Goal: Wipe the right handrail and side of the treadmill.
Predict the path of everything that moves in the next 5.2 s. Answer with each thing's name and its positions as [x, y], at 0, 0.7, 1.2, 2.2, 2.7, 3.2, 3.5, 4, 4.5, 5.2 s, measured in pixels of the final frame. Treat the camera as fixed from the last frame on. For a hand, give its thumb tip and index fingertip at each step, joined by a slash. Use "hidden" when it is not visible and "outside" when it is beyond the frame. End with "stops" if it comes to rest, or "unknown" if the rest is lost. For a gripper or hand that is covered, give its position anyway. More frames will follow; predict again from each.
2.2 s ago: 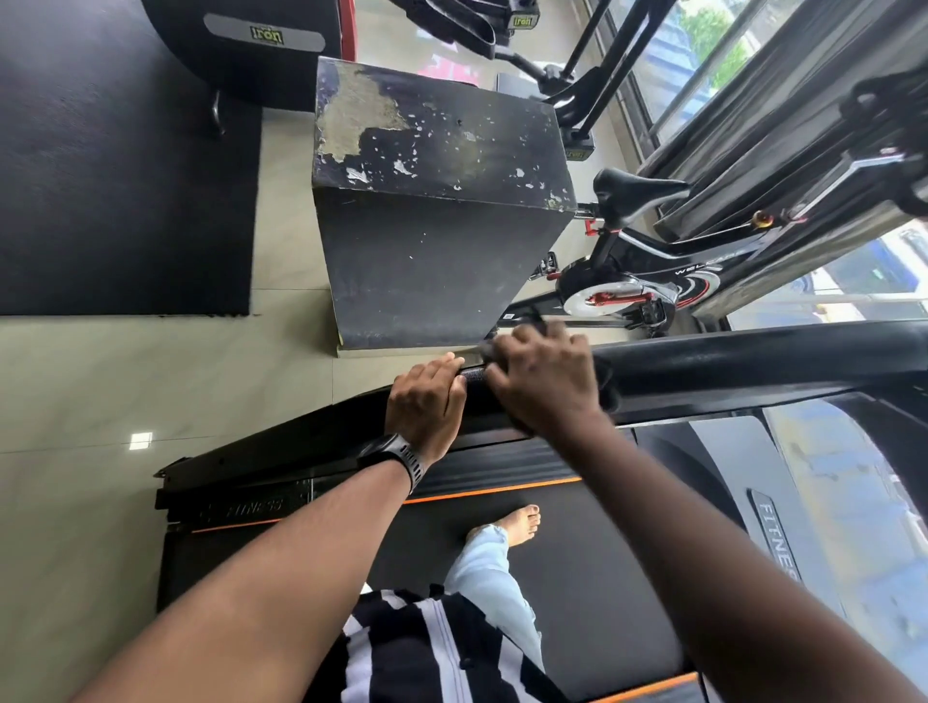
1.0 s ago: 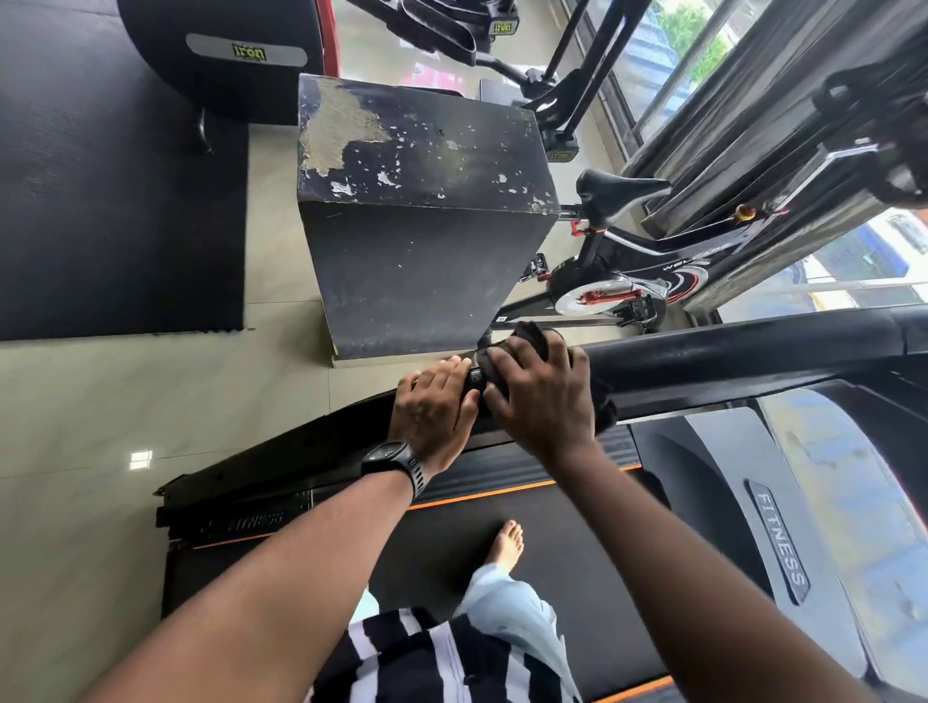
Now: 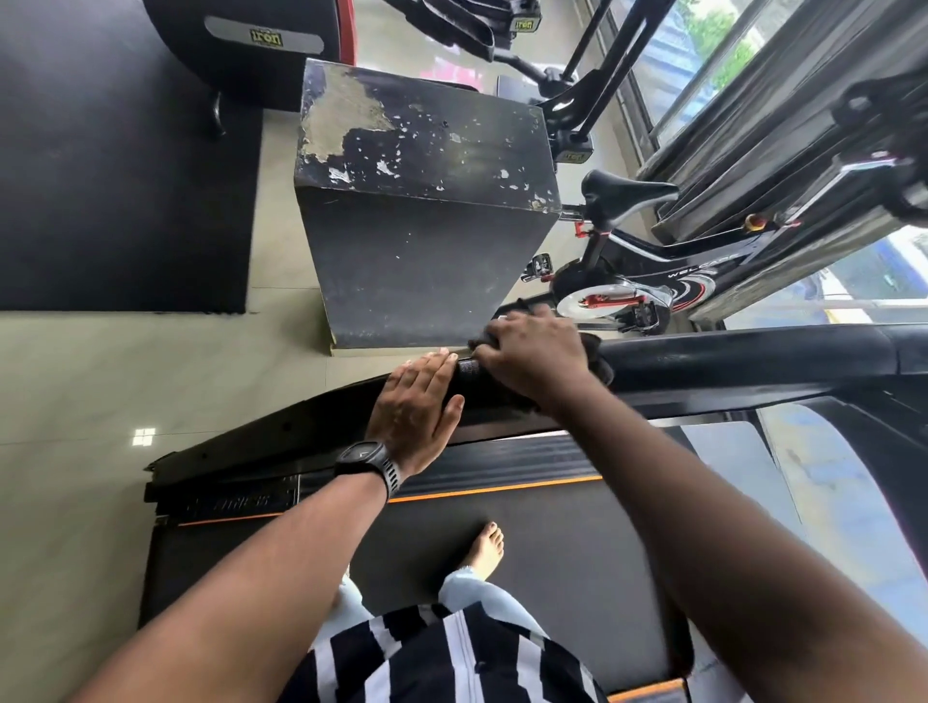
black cleaning cloth: [542, 355] [559, 380] [562, 379] [573, 360] [589, 360] [605, 362] [593, 365] [595, 366] [613, 355] [617, 368]
left hand: [456, 393]/[448, 356] [471, 397]/[460, 358] [478, 401]/[466, 359] [500, 398]/[487, 354] [506, 396]/[491, 353] [513, 397]/[496, 354] [515, 400]/[497, 354] [515, 399]/[502, 355] [531, 390]/[518, 351] [543, 387]/[528, 349]
right hand: [481, 345]/[497, 340] [512, 388]/[529, 353] [506, 386]/[515, 351] [513, 353]/[523, 339] [530, 343]/[543, 336] [551, 342]/[559, 328] [538, 371]/[541, 342] [537, 351]/[546, 337] [557, 330]/[564, 327] [564, 364]/[570, 346]

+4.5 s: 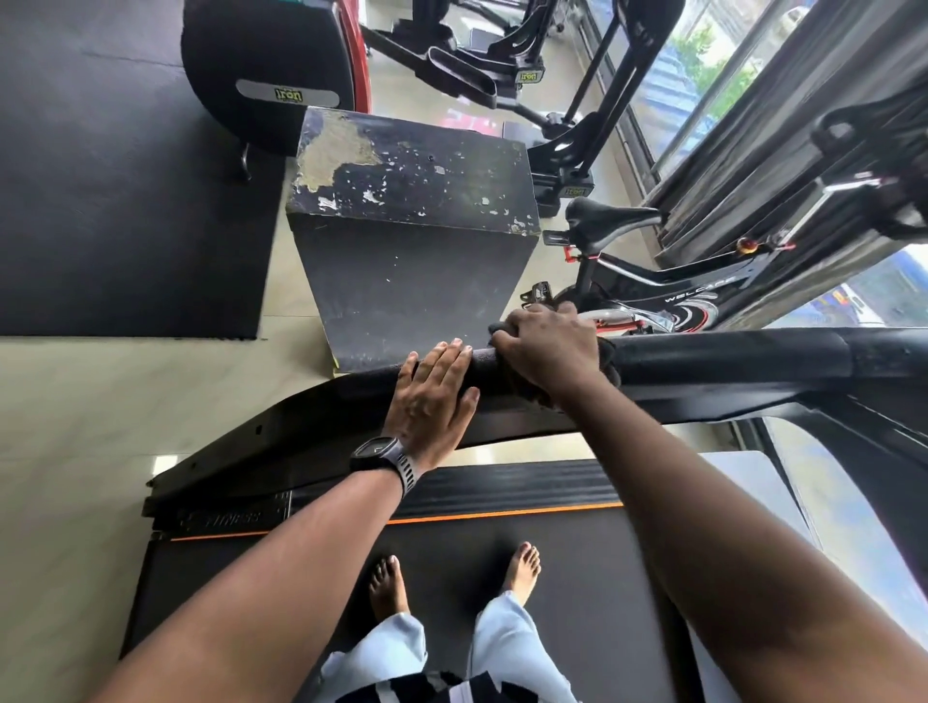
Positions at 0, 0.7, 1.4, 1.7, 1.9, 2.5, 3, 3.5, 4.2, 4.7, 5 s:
black cleaning cloth: [555, 355] [557, 367] [581, 368] [589, 353] [581, 373] [590, 354] [609, 354] [623, 355] [615, 357] [634, 350] [625, 364]
left hand: [471, 387]/[464, 352] [484, 384]/[473, 350] [495, 382]/[482, 348] [505, 379]/[491, 347] [506, 378]/[492, 346] [514, 380]/[499, 345] [519, 379]/[507, 345] [530, 379]/[519, 345] [540, 377]/[525, 343] stops
right hand: [498, 330]/[511, 329] [502, 361]/[514, 346] [527, 358]/[542, 338] [530, 332]/[539, 326] [531, 376]/[544, 349] [532, 341]/[540, 331] [554, 331]/[563, 326] [571, 335]/[584, 327] [557, 347]/[563, 334] [577, 328]/[583, 327] [569, 364]/[574, 340]

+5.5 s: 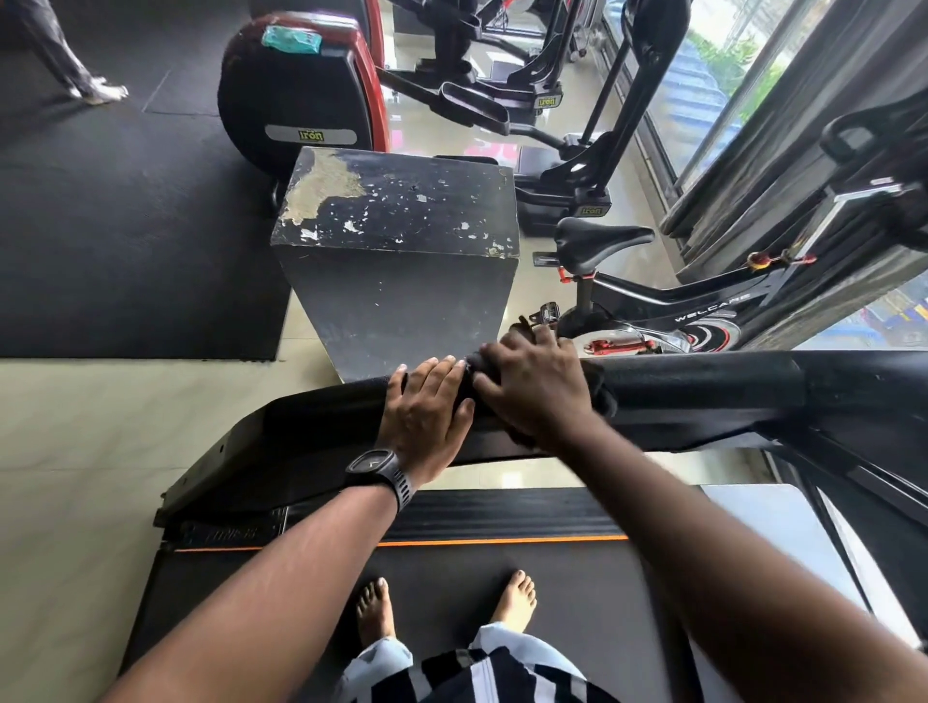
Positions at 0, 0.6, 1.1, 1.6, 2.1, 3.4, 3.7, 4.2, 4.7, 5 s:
black cleaning cloth: [542, 383] [581, 377] [574, 388] [571, 395] [573, 397] [601, 392] [615, 374] [626, 377] [628, 387] [643, 369]
left hand: [464, 397]/[457, 366] [475, 395]/[467, 364] [476, 396]/[468, 362] [475, 396]/[467, 361] [474, 395]/[466, 363] [504, 395]/[488, 363] [512, 394]/[495, 364] [523, 391]/[507, 363] [530, 388]/[514, 362] [540, 388]/[523, 362]
right hand: [478, 373]/[493, 357] [525, 353]/[546, 346] [518, 376]/[542, 357] [515, 386]/[537, 361] [518, 393]/[534, 367] [546, 382]/[568, 363] [557, 345]/[574, 343] [573, 356]/[594, 347] [571, 381]/[589, 358] [585, 343]/[598, 338]

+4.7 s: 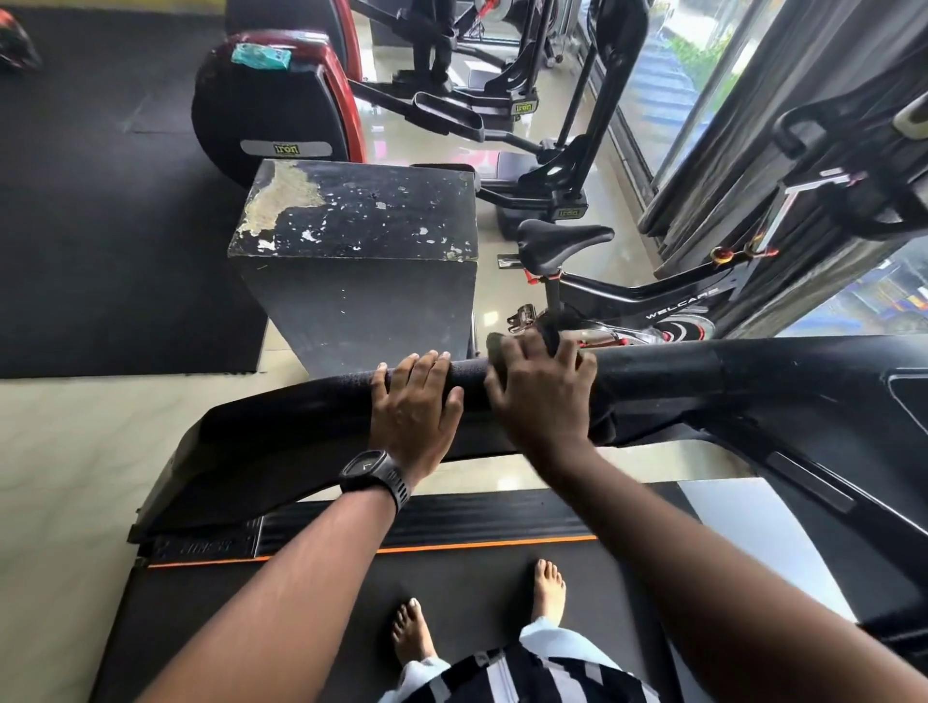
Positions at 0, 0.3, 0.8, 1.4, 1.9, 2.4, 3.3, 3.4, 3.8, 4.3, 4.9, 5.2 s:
black cleaning cloth: [550, 381] [566, 363] [575, 369] [568, 379] [575, 365] [591, 362] [614, 357] [618, 374] [629, 370] [635, 378] [629, 365] [645, 376]
left hand: [452, 386]/[441, 361] [462, 386]/[450, 361] [478, 383]/[465, 358] [487, 387]/[473, 358] [499, 385]/[484, 357] [504, 384]/[488, 357] [519, 382]/[504, 356] [522, 382]/[505, 357] [532, 382]/[516, 356] [543, 383]/[527, 355] [555, 378]/[538, 352] [564, 381]/[545, 352]
right hand: [492, 377]/[514, 354] [506, 339]/[525, 334] [518, 353]/[538, 342] [507, 376]/[521, 355] [512, 356]/[528, 347] [533, 342]/[547, 332] [559, 336]/[575, 331] [560, 363]/[581, 344] [575, 348]/[594, 338] [577, 363]/[597, 341] [567, 353]/[578, 344] [589, 378]/[605, 354]

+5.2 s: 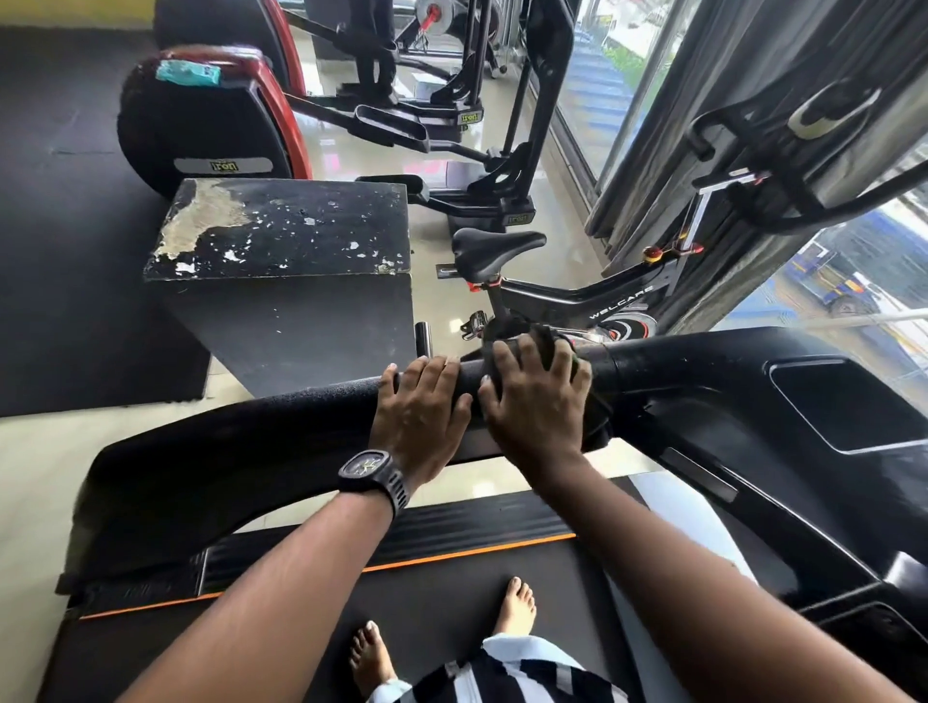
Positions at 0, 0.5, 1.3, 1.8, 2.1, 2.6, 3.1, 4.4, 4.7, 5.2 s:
black cleaning cloth: [545, 383] [548, 377] [570, 378] [580, 375] [607, 376] [606, 380] [621, 370] [666, 362] [669, 375] [672, 362]
left hand: [463, 393]/[449, 365] [473, 392]/[458, 363] [486, 390]/[470, 361] [498, 387]/[481, 360] [509, 388]/[493, 359] [531, 385]/[513, 357] [544, 386]/[525, 355] [584, 380]/[566, 347] [586, 379]/[570, 346] [593, 378]/[574, 345]
right hand: [491, 388]/[508, 362] [489, 378]/[505, 357] [516, 375]/[534, 353] [519, 368]/[531, 351] [549, 356]/[571, 343] [552, 366]/[569, 347] [562, 358]/[573, 339] [603, 340]/[609, 329] [610, 348]/[624, 336] [610, 344]/[628, 321]

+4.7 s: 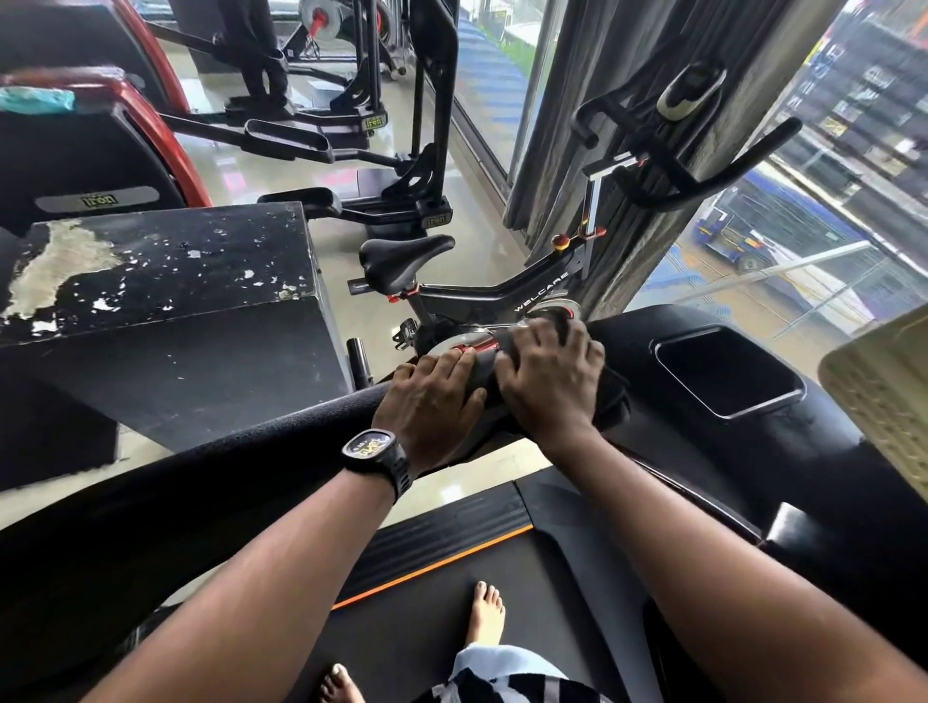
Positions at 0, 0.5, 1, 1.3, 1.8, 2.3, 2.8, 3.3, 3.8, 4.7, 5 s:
black cleaning cloth: [563, 371] [564, 357] [588, 355] [565, 357] [587, 356] [620, 350] [614, 364] [627, 361] [650, 340] [693, 329] [669, 344]
left hand: [481, 390]/[465, 356] [487, 387]/[470, 354] [494, 383]/[475, 352] [496, 385]/[478, 350] [502, 389]/[487, 351] [519, 381]/[501, 345] [525, 377]/[510, 333] [563, 369]/[547, 322] [582, 364]/[574, 308] [584, 368]/[581, 313] [587, 368]/[585, 312]
right hand: [502, 353]/[518, 338] [502, 349]/[519, 322] [531, 332]/[544, 315] [507, 358]/[513, 332] [531, 338]/[545, 319] [568, 324]/[587, 314] [561, 343]/[583, 325] [570, 341]/[586, 317] [587, 320]/[598, 302] [652, 297]/[673, 300] [623, 310]/[651, 306]

